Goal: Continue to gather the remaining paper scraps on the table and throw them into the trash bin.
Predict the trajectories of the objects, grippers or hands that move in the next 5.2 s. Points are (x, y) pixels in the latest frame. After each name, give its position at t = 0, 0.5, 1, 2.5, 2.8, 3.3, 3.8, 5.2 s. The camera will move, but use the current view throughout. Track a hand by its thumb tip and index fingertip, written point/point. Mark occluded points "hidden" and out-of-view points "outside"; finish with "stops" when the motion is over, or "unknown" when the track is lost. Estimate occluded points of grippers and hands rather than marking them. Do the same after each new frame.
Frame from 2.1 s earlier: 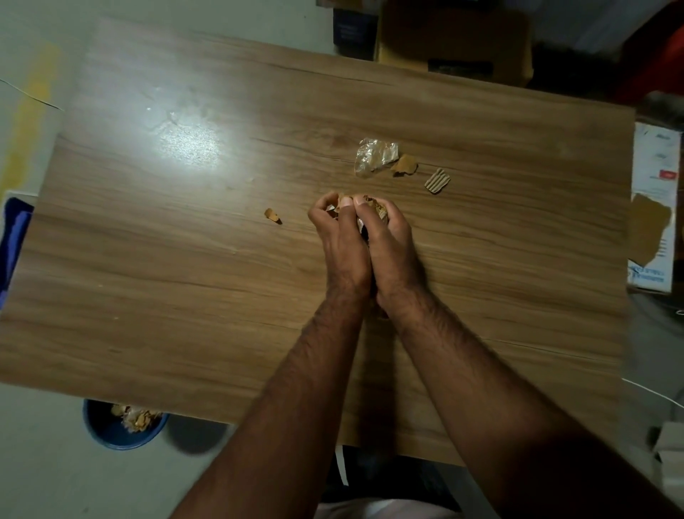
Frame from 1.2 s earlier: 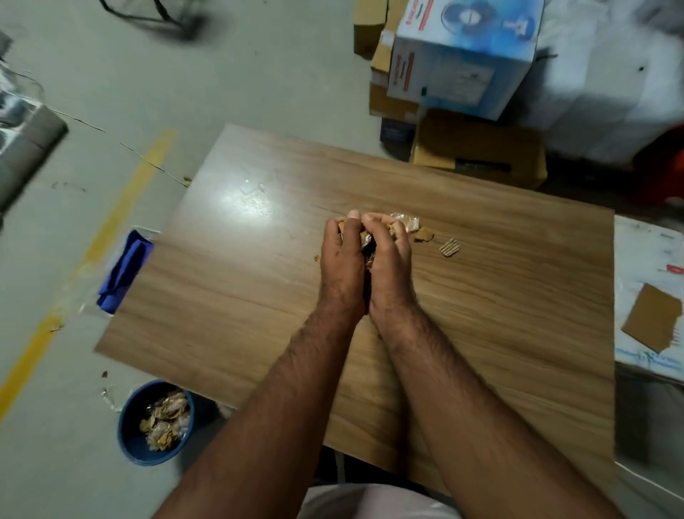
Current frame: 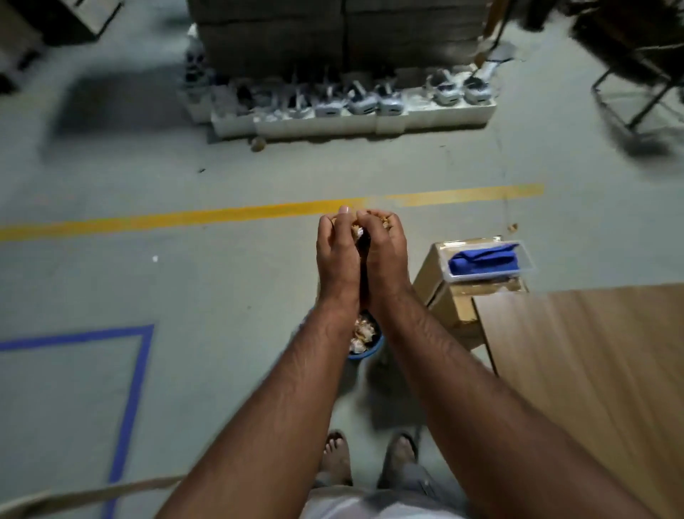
handful of cardboard and paper scraps: (361, 230) (350, 292) (347, 317) hidden hidden hidden hidden hidden
left hand: (349, 210)/(358, 225) (340, 280)/(344, 284) (349, 324)/(345, 315) outside outside outside outside outside
right hand: (357, 216)/(356, 220) (348, 281)/(347, 285) (351, 322)/(356, 309) outside outside outside outside outside

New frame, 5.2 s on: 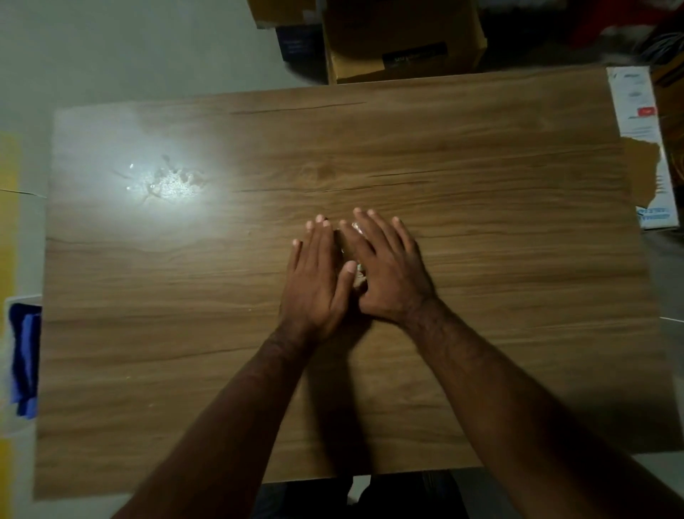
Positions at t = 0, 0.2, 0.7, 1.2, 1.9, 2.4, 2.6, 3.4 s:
small bunch of cardboard and plastic scraps: (359, 268) (364, 267) (378, 265) (420, 247) (426, 258) (431, 270) (429, 273) (414, 305)
left hand: (349, 261)/(326, 223) (382, 265)/(347, 229) (357, 290)/(346, 251) (398, 299)/(389, 257) (415, 301)/(403, 269) (415, 306)/(405, 280) (411, 318)/(398, 285) (396, 291)/(404, 274)
right hand: (353, 276)/(351, 220) (358, 266)/(357, 237) (383, 232)/(388, 240) (414, 242)/(418, 240) (424, 255)/(421, 243) (426, 268)/(420, 257) (426, 272)/(417, 265) (412, 284)/(400, 273)

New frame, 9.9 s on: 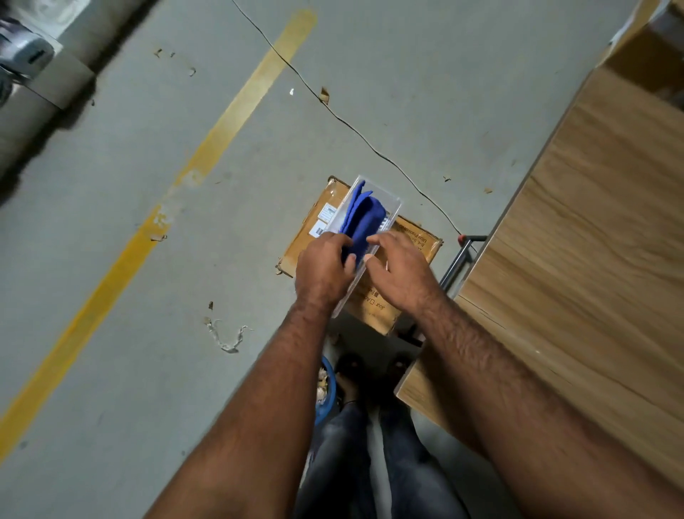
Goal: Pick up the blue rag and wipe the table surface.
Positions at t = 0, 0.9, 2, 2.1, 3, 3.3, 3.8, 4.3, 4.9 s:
blue rag: (361, 223) outside outside outside outside outside outside outside outside
right hand: (369, 252)/(370, 234) outside unknown

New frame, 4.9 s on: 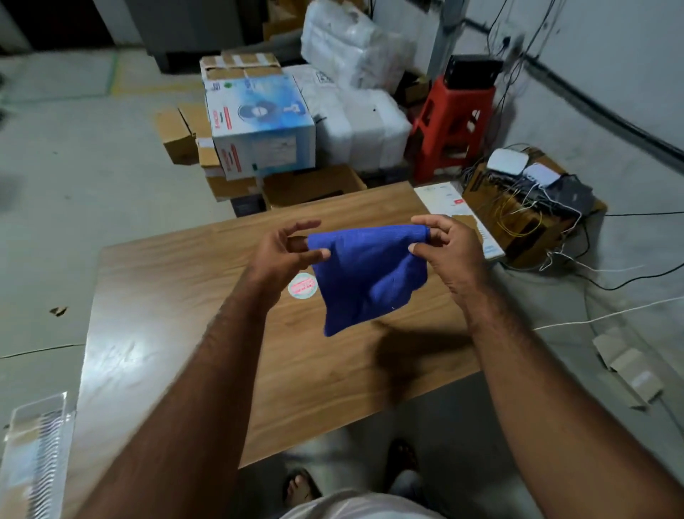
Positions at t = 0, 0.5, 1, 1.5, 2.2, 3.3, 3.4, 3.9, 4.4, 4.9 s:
blue rag: (369, 272) (429, 235) (437, 306) (439, 303) (444, 319) (436, 332) (440, 333) (476, 334) (483, 314) (450, 273)
left hand: (326, 257)/(321, 228) (387, 233)/(386, 224) (404, 331)/(398, 330) (416, 307)/(416, 314) (379, 324)/(361, 305) (376, 325)/(361, 304) (377, 325)/(362, 304) (378, 325)/(365, 303) (377, 326)/(363, 305) (375, 327)/(359, 306)
right hand: (413, 251)/(413, 220) (471, 227)/(470, 218) (451, 313)/(449, 309) (421, 310)/(418, 294) (412, 328)/(408, 301) (407, 352)/(405, 318) (415, 349)/(414, 317) (454, 342)/(451, 317) (461, 317)/(463, 295) (430, 274)/(433, 256)

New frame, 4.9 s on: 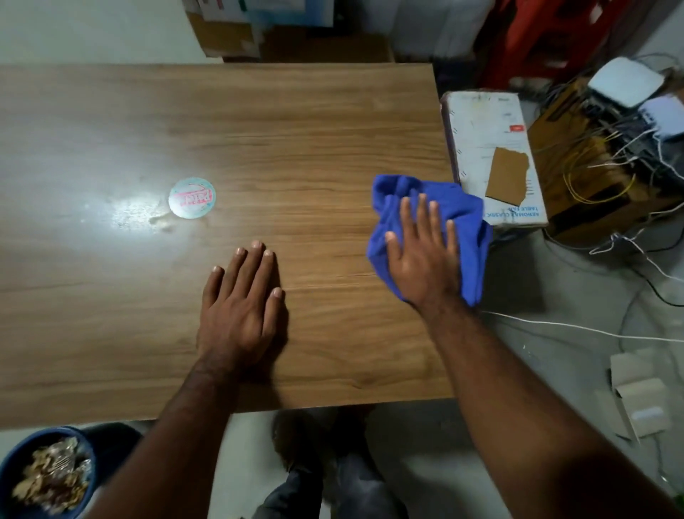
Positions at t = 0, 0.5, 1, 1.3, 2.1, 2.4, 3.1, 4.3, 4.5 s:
blue rag: (430, 239) (401, 225) (391, 211) (415, 227) (419, 326) (407, 311) (429, 214) (389, 93) (402, 92)
left hand: (272, 292)/(264, 253) (316, 250)/(308, 212) (312, 242)/(302, 209) (310, 241)/(300, 205) (311, 240)/(305, 207) (304, 241)/(298, 209) (332, 194)/(323, 166) (331, 193)/(318, 162) (332, 190)/(319, 160)
right hand: (396, 232)/(414, 203) (369, 223)/(383, 191) (355, 212)/(366, 177) (379, 224)/(399, 190) (383, 337)/(396, 293) (366, 308)/(387, 268) (392, 209)/(413, 180) (360, 90)/(370, 71) (370, 85)/(380, 60)

